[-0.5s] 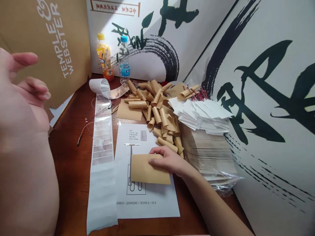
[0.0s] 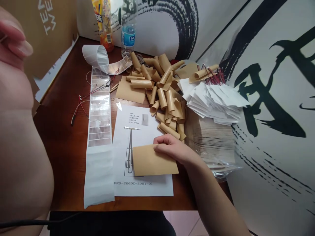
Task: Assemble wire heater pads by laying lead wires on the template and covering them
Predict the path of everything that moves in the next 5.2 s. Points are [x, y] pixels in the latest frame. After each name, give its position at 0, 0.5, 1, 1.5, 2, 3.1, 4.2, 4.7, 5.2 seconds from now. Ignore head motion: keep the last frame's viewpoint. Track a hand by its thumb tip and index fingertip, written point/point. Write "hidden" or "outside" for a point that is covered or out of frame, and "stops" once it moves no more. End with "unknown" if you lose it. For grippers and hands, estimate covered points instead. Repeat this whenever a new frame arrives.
flat brown paper sheet: [154, 160] [148, 168] [145, 167] [146, 166] [145, 166] [144, 164] stops
right hand: [153, 149]/[160, 153] [148, 158]/[155, 162] [145, 155]/[153, 161] [143, 159]/[151, 158] [143, 158]/[152, 158] [151, 163]/[160, 154] [156, 166]/[159, 167] [136, 169]/[135, 173] [129, 170]/[133, 174]

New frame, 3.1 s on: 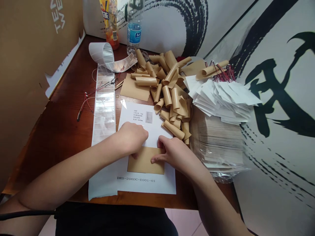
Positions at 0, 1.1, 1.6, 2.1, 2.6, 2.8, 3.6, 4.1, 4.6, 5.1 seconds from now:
left hand: [135, 156]/[137, 143] [126, 147]/[130, 138] [120, 116]/[124, 117] [126, 122]/[127, 120] [130, 124]/[131, 122] [132, 127]/[132, 127] [131, 172]/[132, 168] stops
right hand: [153, 160]/[163, 151] [159, 162]/[162, 163] [138, 165]/[137, 168] [132, 165]/[135, 170] [134, 168]/[134, 173] [132, 173]/[134, 177] [138, 173]/[142, 177] [142, 172]/[142, 178] [142, 172]/[142, 178] [142, 171]/[146, 179]

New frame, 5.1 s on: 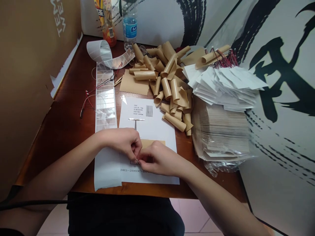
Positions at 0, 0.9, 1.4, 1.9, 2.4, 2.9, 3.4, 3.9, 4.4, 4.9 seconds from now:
right hand: [143, 163]/[147, 169] [142, 162]/[147, 169] [141, 162]/[146, 169] [140, 161]/[141, 167] [142, 160]/[140, 165] stops

